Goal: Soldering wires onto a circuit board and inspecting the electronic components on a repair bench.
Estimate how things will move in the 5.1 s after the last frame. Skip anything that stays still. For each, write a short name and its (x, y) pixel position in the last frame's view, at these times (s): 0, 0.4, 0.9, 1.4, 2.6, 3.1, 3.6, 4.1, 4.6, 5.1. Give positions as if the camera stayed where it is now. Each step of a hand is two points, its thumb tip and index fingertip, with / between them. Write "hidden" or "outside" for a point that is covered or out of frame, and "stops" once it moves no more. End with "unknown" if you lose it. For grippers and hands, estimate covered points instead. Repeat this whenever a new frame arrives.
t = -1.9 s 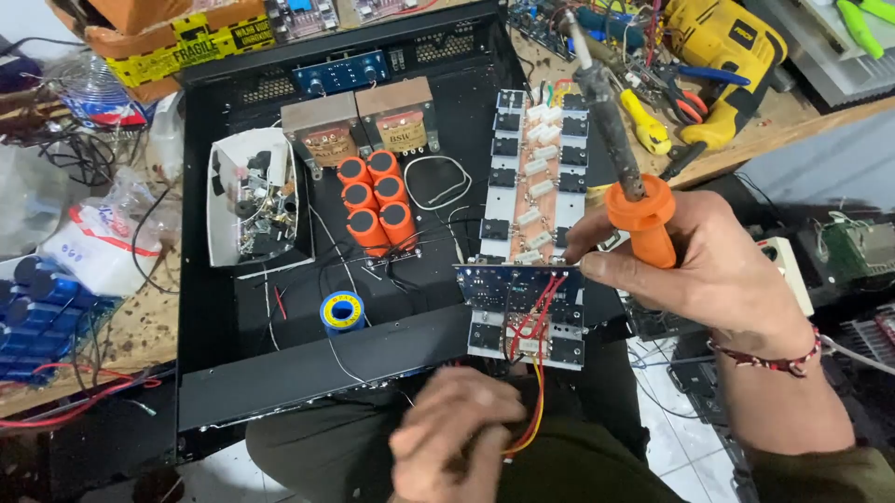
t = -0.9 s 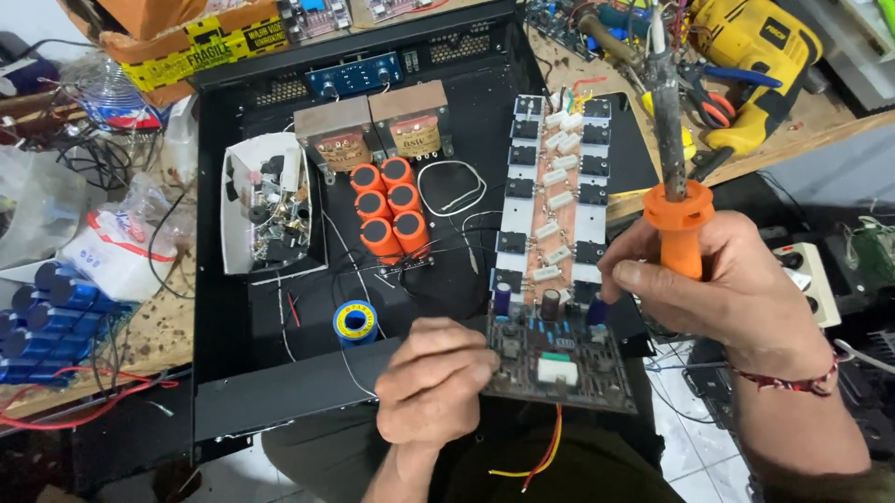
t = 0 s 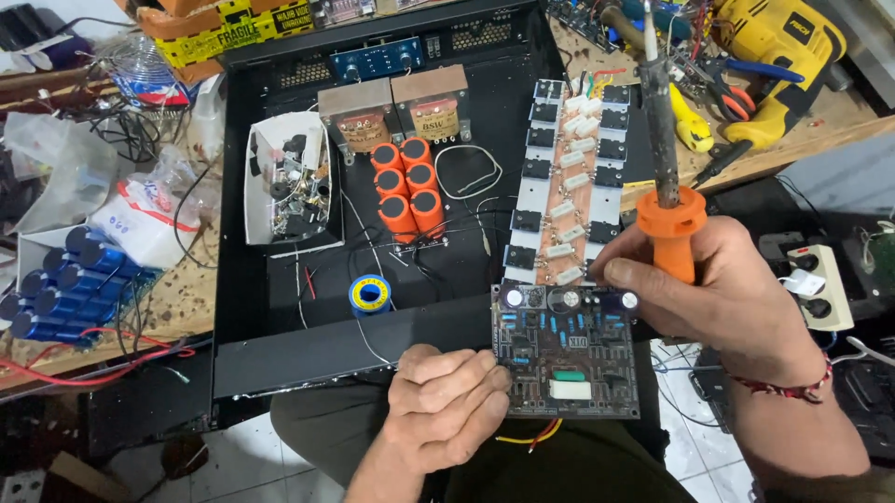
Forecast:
orange-handled soldering iron: (670, 208) (671, 213) (667, 226) (683, 208) (670, 223) (674, 235) (697, 206) (678, 215) (724, 189) (741, 181)
dark circuit board: (565, 352) (563, 365) (551, 387) (568, 366) (565, 273) (568, 304) (566, 290) (557, 284) (560, 299) (560, 299)
yellow wire: (531, 440) (531, 440) (531, 440) (531, 440) (531, 440) (531, 440) (531, 440) (531, 440) (531, 440) (540, 400)
left hand: (496, 360)/(494, 389) (492, 369)/(496, 408) (477, 392)/(481, 431) (503, 375)/(496, 385) (496, 276)/(495, 262) (500, 292)/(510, 279) (502, 305)/(499, 279) (512, 296)/(504, 260) (550, 467)/(540, 410) (510, 411)/(513, 387)
right hand: (610, 268)/(605, 276) (610, 274)/(603, 283) (599, 297)/(590, 299) (616, 270)/(612, 280) (626, 272)/(613, 261) (625, 283)/(618, 269) (645, 254)/(635, 250) (630, 264)/(618, 254) (664, 236)/(645, 237) (661, 219)/(666, 205)

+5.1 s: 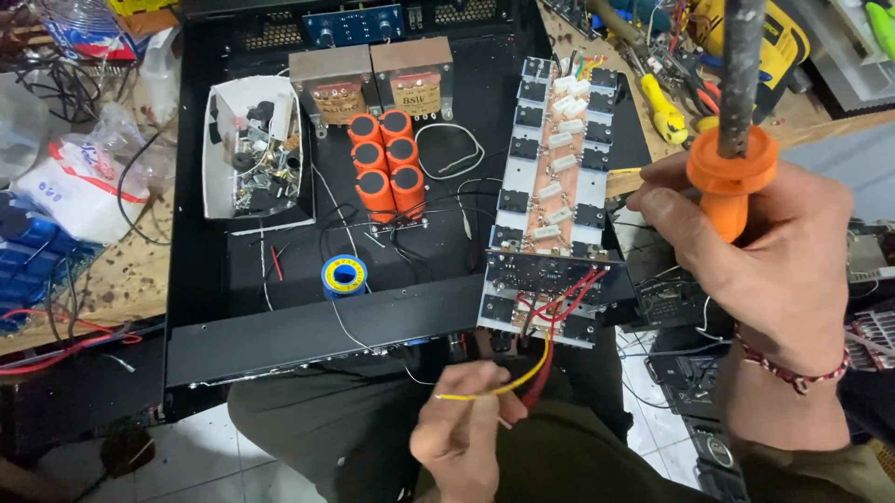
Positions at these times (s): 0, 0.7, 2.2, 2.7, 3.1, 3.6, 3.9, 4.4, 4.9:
orange-handled soldering iron: (731, 156) (652, 190) (629, 218) (691, 233) (707, 267) (700, 273) (694, 273) (697, 277) (701, 277)
yellow wire: (520, 380) (510, 336) stops
left hand: (489, 391)/(493, 367) (487, 311)/(486, 276) (499, 288)/(505, 276) stops
right hand: (650, 195)/(656, 181) (686, 224)/(662, 167) (654, 251)/(650, 191) (730, 272)/(733, 196) (744, 307)/(750, 220) (742, 303)/(737, 226) (739, 310)/(727, 229) (755, 313)/(736, 237) (788, 325)/(748, 256)

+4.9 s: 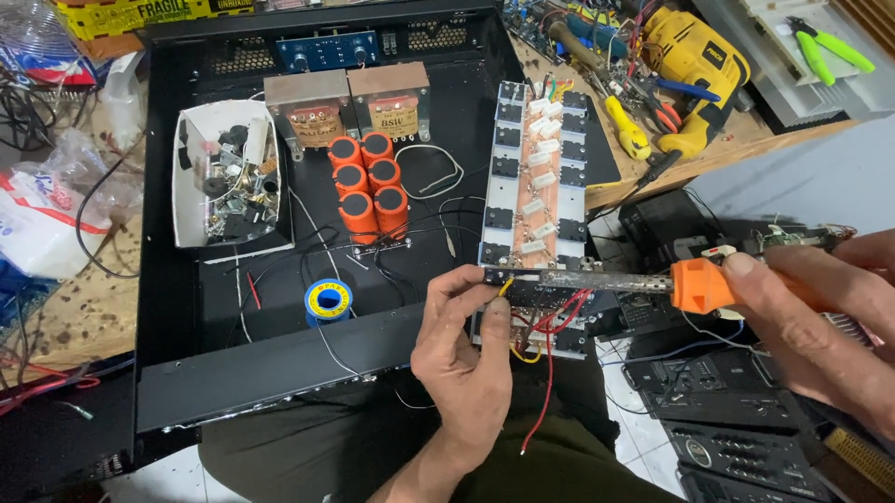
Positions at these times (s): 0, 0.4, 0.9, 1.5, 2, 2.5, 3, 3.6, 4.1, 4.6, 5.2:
orange-handled soldering iron: (688, 284) (688, 286) (689, 288) (688, 290) (689, 290) (716, 280) (736, 214) (630, 213) (599, 220) (630, 200) (572, 229)
red wire: (550, 387) (550, 387) (550, 387) (550, 387) (550, 387) (550, 387) (550, 387) (550, 387) (550, 387) (557, 385) (524, 358)
left hand: (497, 304)/(500, 291) (496, 304)/(500, 294) (498, 302)/(501, 292) (498, 302)/(499, 295) (497, 302)/(500, 298) (499, 301)/(500, 293) (499, 302)/(503, 294) (501, 301)/(503, 293) (479, 318)/(482, 290) (549, 424)/(551, 401) (503, 362)/(492, 337)
right hand: (770, 325)/(732, 261) (791, 338)/(733, 261) (806, 349)/(737, 272) (808, 335)/(744, 270) (815, 344)/(746, 267) (787, 271)/(782, 281) (751, 242)/(777, 201) (619, 282)/(666, 297) (597, 277)/(636, 286) (624, 256)/(672, 277) (580, 271)/(644, 276)

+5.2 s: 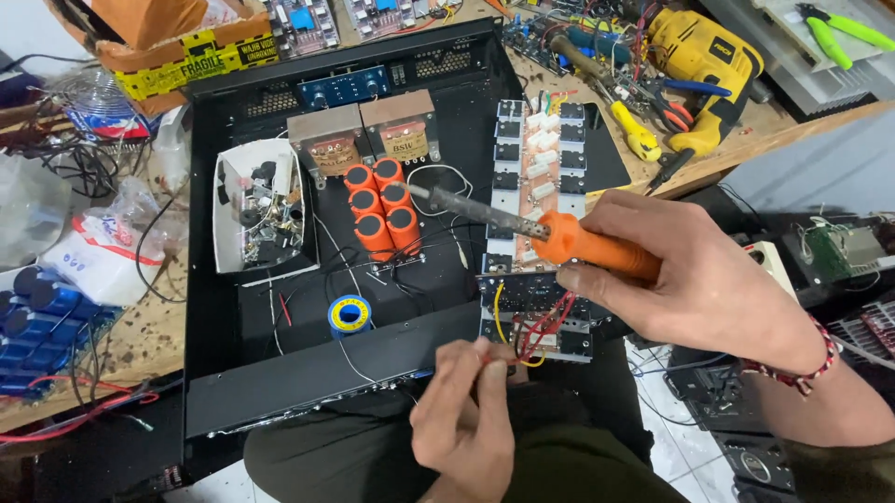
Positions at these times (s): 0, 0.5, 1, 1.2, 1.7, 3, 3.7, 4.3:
orange-handled soldering iron: (552, 236) (555, 238) (550, 246) (551, 245) (553, 248) (654, 286) (650, 287) (650, 297)
red wire: (515, 359) (500, 336) (503, 334) (501, 335) (502, 334) (511, 338) stops
left hand: (497, 364)/(483, 340) (493, 316)/(480, 310) (489, 320)/(479, 301) (486, 322)/(478, 304) (484, 316)/(482, 300) (494, 317)/(491, 302) (495, 318)/(491, 306) (495, 319)/(493, 309)
right hand: (562, 275)/(623, 276) (564, 273)/(614, 276) (561, 279)/(608, 274) (561, 278)/(608, 276) (565, 283)/(595, 275) (696, 325)/(670, 245) (685, 319)/(672, 246) (696, 331)/(681, 256)

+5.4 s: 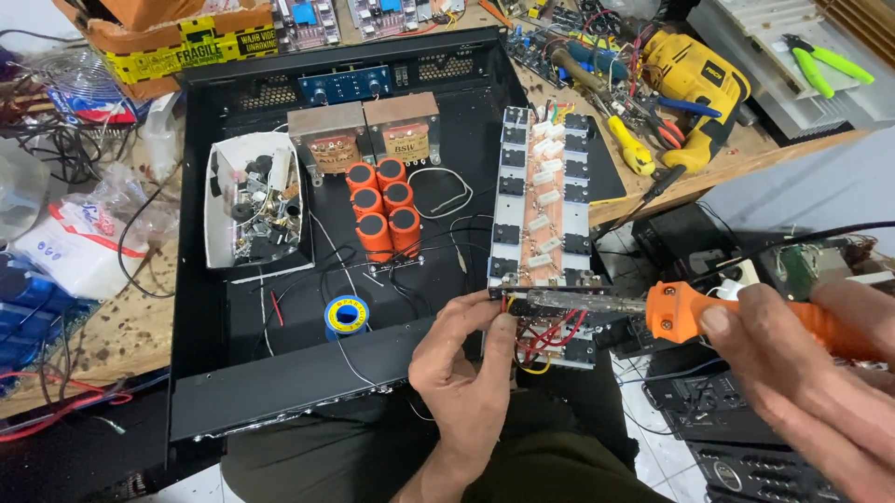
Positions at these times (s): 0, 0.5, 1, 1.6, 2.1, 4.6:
orange-handled soldering iron: (661, 310) (660, 315) (659, 322) (661, 330) (658, 332) outside
right hand: (871, 306)/(859, 271) (832, 338)/(731, 301) (887, 321)/(839, 321) (798, 351)/(743, 318) (825, 342)/(786, 320) outside

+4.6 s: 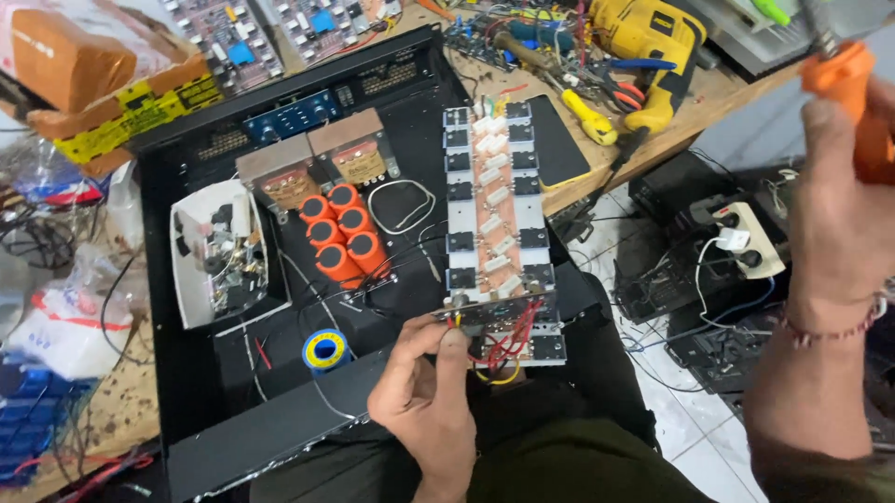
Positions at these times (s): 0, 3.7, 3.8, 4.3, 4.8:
dark circuit board: (495, 309) (510, 298) (512, 304) (505, 317) (521, 310)
left hand: (455, 334)/(457, 335) (492, 319)/(471, 262) (491, 320)/(478, 270) (474, 319)/(473, 281) (456, 305)/(478, 278)

